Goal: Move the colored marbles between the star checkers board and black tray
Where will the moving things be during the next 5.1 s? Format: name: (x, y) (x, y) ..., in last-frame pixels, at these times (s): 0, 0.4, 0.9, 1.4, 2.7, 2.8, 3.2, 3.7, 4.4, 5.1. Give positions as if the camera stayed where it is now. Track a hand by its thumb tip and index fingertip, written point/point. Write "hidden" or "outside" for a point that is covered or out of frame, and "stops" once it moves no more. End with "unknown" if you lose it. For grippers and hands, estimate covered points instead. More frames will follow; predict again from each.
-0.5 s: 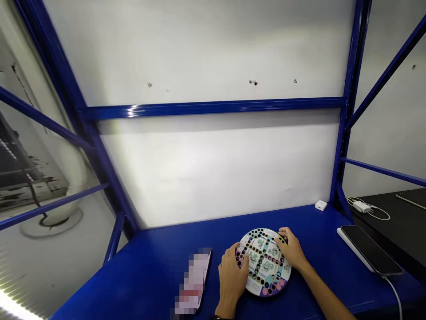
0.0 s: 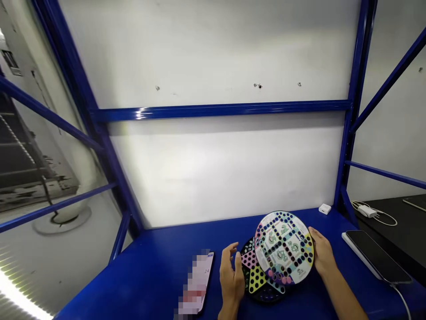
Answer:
round black tray lid with printed top: (289, 242) (307, 225) (320, 219) (303, 233) (311, 239) stops
left hand: (238, 252)/(238, 244) (246, 251)/(247, 247) (247, 252)/(248, 248) (248, 252)/(249, 249) (252, 254)/(254, 251) stops

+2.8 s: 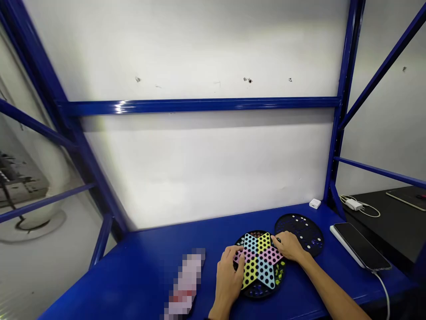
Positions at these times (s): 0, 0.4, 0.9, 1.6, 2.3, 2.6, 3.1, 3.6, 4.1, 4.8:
right hand: (273, 233)/(280, 248) (288, 228)/(289, 232) (272, 241)/(277, 249) (281, 231)/(285, 240) (280, 234)/(281, 240) (282, 263)/(283, 264) (276, 267)/(280, 267) (277, 265)/(278, 270) (279, 259)/(281, 273) (297, 233)/(300, 235)

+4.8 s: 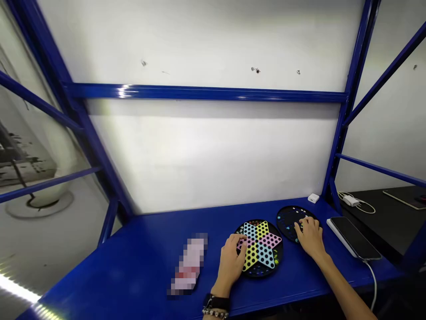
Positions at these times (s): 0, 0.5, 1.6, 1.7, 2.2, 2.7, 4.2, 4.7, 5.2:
right hand: (295, 223)/(296, 226) (274, 251)/(275, 253) (273, 251)/(274, 257) (273, 251)/(274, 259) (272, 252)/(273, 261) (273, 252)/(274, 257) (272, 254)/(273, 264) (290, 233)/(288, 247) (287, 224)/(286, 220)

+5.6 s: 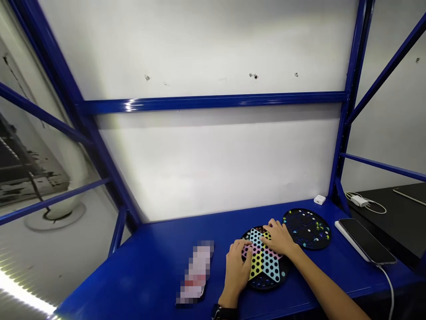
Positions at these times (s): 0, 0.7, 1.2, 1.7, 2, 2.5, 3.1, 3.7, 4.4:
star checkers board: (264, 257) (264, 264) (265, 265) (265, 265) (265, 264) (266, 264) (265, 265) (265, 262) (266, 268)
right hand: (261, 236)/(263, 229) (261, 242)/(264, 237) (264, 233)/(270, 242) (266, 232)/(274, 243) (267, 232)/(274, 240) (274, 225)/(280, 239) (275, 250)/(274, 237) (267, 261)/(279, 247) (269, 248)/(269, 239)

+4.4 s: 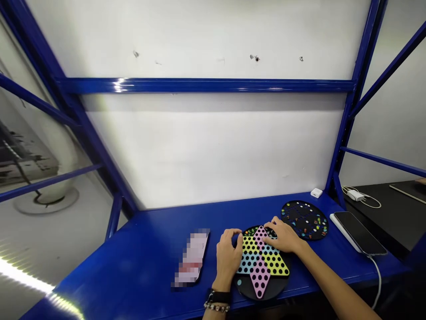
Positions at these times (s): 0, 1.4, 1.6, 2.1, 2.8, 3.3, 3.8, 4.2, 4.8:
right hand: (264, 240)/(265, 231) (269, 231)/(275, 241) (270, 232)/(276, 242) (268, 232)/(272, 239) (268, 233)/(276, 242) (281, 215)/(286, 225) (271, 229)/(271, 221) (257, 243)/(270, 237) (271, 287)/(259, 246)

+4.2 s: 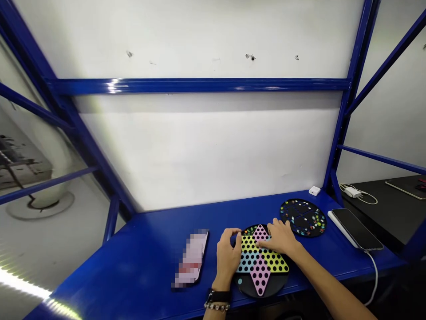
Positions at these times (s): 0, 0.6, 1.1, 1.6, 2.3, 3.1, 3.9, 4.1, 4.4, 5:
right hand: (256, 241)/(269, 234) (270, 282)/(258, 243) (250, 260)/(257, 239) (256, 236)/(258, 226) (257, 224)/(261, 230) (258, 225)/(262, 233) (258, 218)/(266, 232) (261, 212)/(268, 229) (284, 202)/(287, 216) (258, 227)/(262, 232)

